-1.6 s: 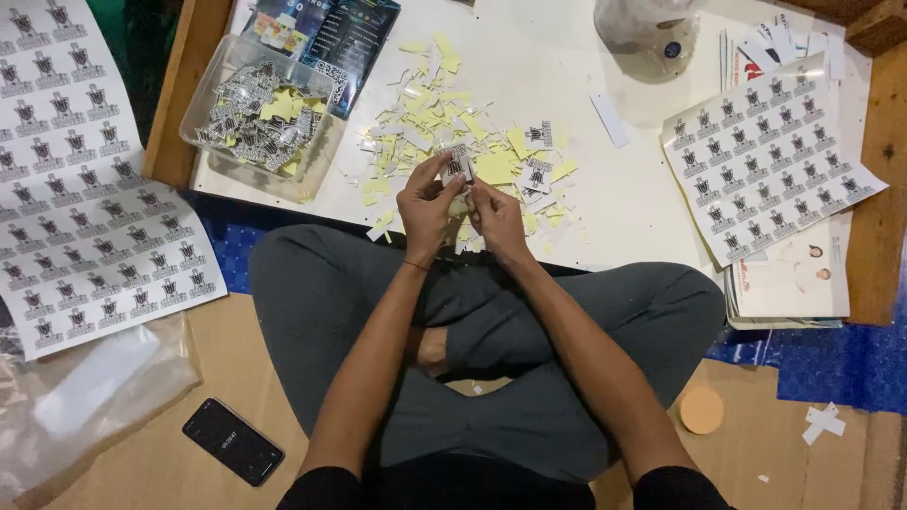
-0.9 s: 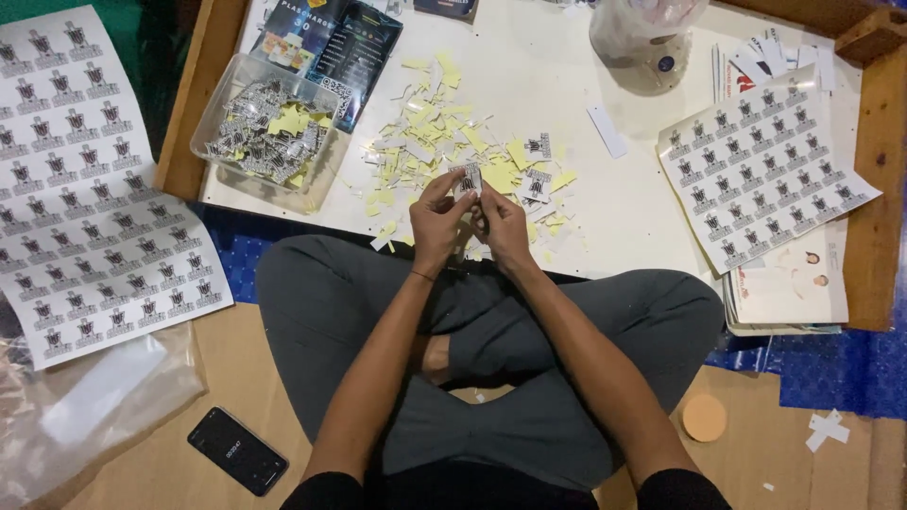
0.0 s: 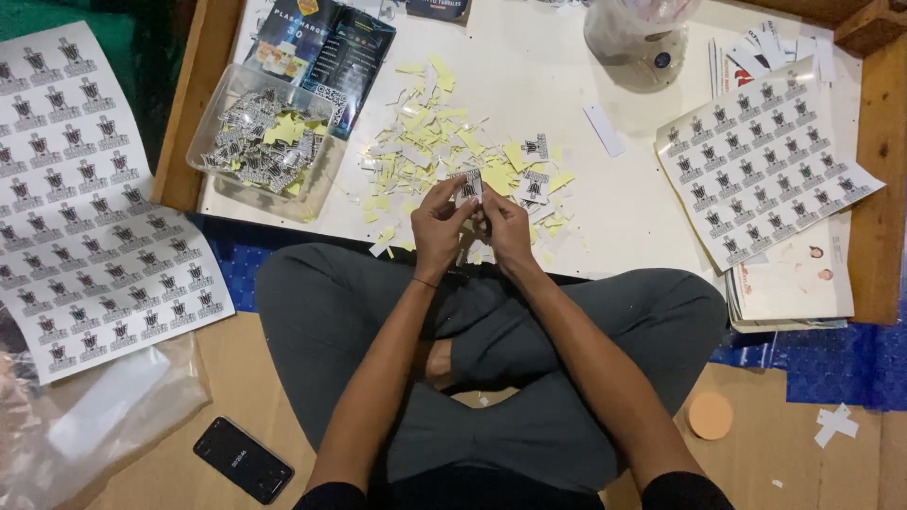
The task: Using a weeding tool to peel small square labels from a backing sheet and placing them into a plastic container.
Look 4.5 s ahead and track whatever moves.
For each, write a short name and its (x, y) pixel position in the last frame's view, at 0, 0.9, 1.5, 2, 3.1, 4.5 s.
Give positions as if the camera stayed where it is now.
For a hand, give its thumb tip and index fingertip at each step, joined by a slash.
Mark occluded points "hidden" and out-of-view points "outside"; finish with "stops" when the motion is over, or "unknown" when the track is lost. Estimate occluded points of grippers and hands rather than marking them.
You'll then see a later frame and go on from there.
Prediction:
small dark two-pronged weeding tool: (483, 198) (484, 196) (498, 181) (483, 185) (473, 204) (472, 203)
left hand: (477, 200)/(464, 174) (480, 202)/(467, 176) (468, 200)/(477, 190) (460, 192)/(452, 173) stops
right hand: (487, 194)/(482, 180) (487, 192)/(484, 179) (488, 185)/(485, 179) (485, 193)/(472, 184) (478, 197)/(462, 187) (481, 197)/(461, 202)

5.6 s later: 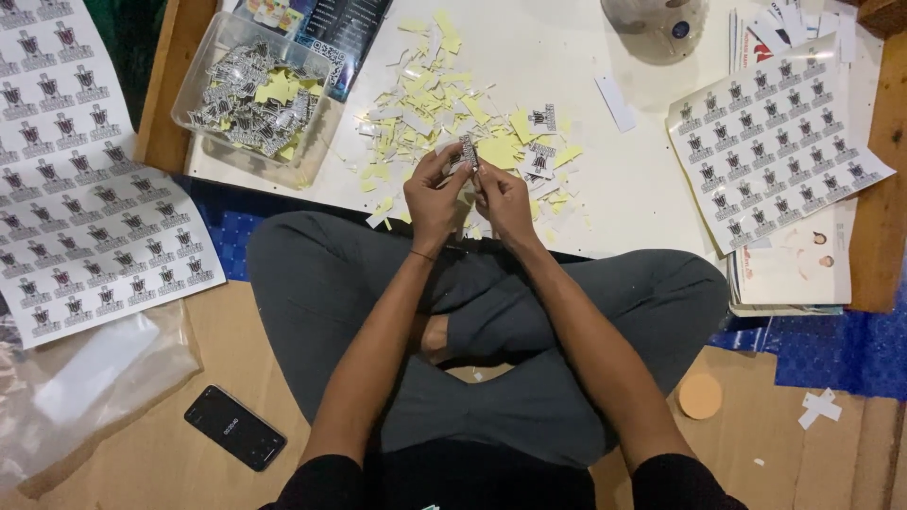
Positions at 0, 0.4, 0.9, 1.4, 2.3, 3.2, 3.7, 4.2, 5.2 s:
small dark two-pronged weeding tool: (476, 176) (477, 175) (481, 172) (484, 160) (485, 159) (502, 153) (500, 150) (472, 173) (472, 177)
left hand: (469, 164)/(457, 141) (469, 164)/(456, 141) (469, 165)/(459, 141) (476, 171)/(467, 145) (478, 171)/(469, 148) (476, 174)/(481, 168) (470, 167)/(469, 148) (457, 157)/(446, 137) (459, 159)/(448, 140)
right hand: (483, 164)/(475, 189) (483, 165)/(475, 189) (486, 160)/(477, 186) (491, 160)/(473, 173) (491, 158)/(476, 152) (492, 154)/(486, 159) (501, 148)/(483, 155) (480, 166)/(463, 176) (475, 165)/(469, 197)

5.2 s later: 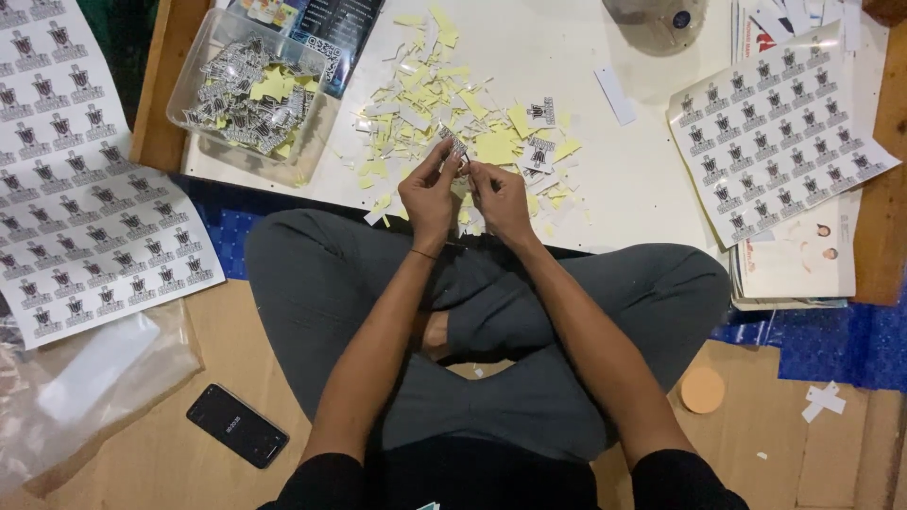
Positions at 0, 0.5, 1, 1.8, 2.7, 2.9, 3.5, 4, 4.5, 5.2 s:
small square printed label: (448, 146) (448, 145) (447, 145) (453, 145) (454, 146) (455, 147) (469, 162) (465, 157) (460, 139) (459, 137)
small dark two-pronged weeding tool: (471, 173) (469, 173) (469, 173) (469, 167) (470, 168) (470, 168) (490, 159) (499, 156) (481, 156) (473, 164)
left hand: (457, 155)/(445, 136) (456, 156)/(443, 137) (458, 157)/(444, 136) (450, 155)/(447, 135) (451, 154)/(450, 133) (449, 154)/(448, 135) (463, 175)/(469, 160) (464, 173)/(455, 126) (461, 157)/(464, 166) (457, 154)/(464, 163)
right hand: (473, 161)/(467, 194) (474, 161)/(464, 191) (474, 162)/(462, 190) (472, 162)/(463, 178) (473, 162)/(464, 178) (471, 162)/(463, 175) (481, 160)/(475, 164) (483, 158)/(483, 160) (491, 147)/(471, 161) (477, 158)/(472, 191)

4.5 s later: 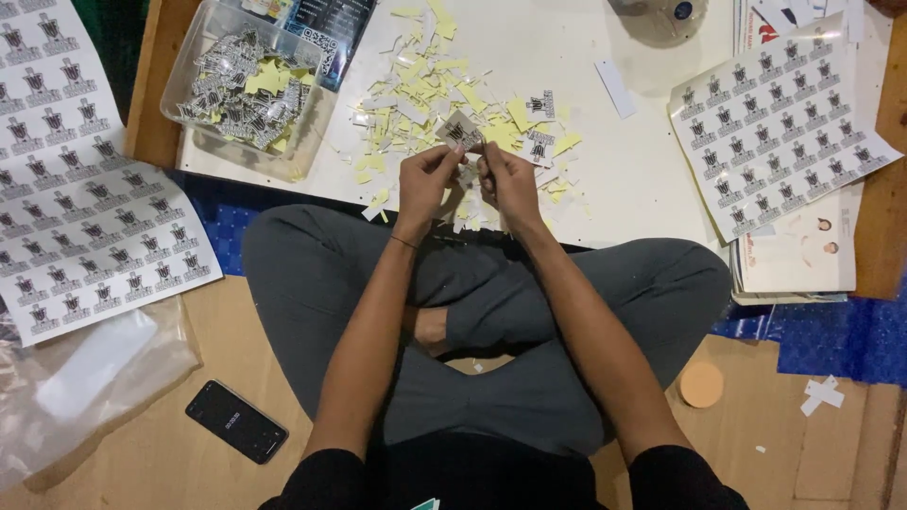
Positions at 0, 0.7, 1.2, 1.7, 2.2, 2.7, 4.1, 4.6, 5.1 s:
right hand: (491, 142)/(471, 156) (477, 152)/(472, 186) (475, 149)/(477, 193) (477, 150)/(485, 196) (471, 153)/(483, 197) (474, 153)/(474, 189) (485, 148)/(479, 192) (475, 152)/(464, 167) (484, 147)/(471, 176)

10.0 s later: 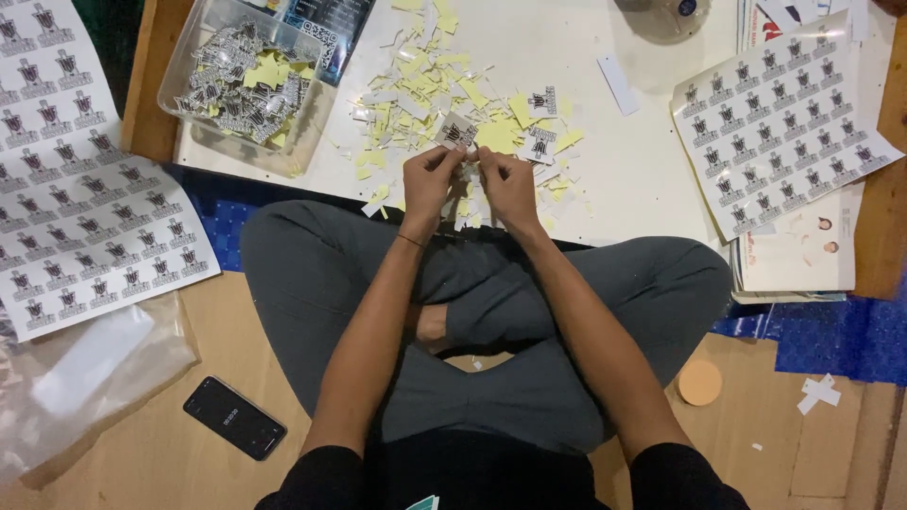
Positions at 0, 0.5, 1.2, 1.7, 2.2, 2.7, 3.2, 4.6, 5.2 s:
small square printed label: (456, 133) (473, 133) (465, 125) (468, 127) (470, 128) (486, 134) (477, 126) (481, 133) (483, 133)
small dark two-pronged weeding tool: (479, 157) (495, 147) (478, 154) (476, 156) (477, 156) (510, 150) (490, 148) (478, 160) (507, 152)
left hand: (461, 149)/(466, 164) (462, 147)/(467, 146) (463, 146)/(466, 148) (465, 148)/(464, 146) (464, 147)/(466, 149) (474, 152)/(474, 152) (461, 146)/(463, 143) (463, 152)/(464, 149) (468, 155)/(469, 151)
right hand: (485, 147)/(469, 171) (483, 151)/(479, 151) (483, 142)/(477, 177) (478, 143)/(483, 182) (480, 146)/(487, 185) (490, 146)/(494, 162) (487, 139)/(482, 162) (483, 153)/(470, 167) (490, 146)/(486, 143)

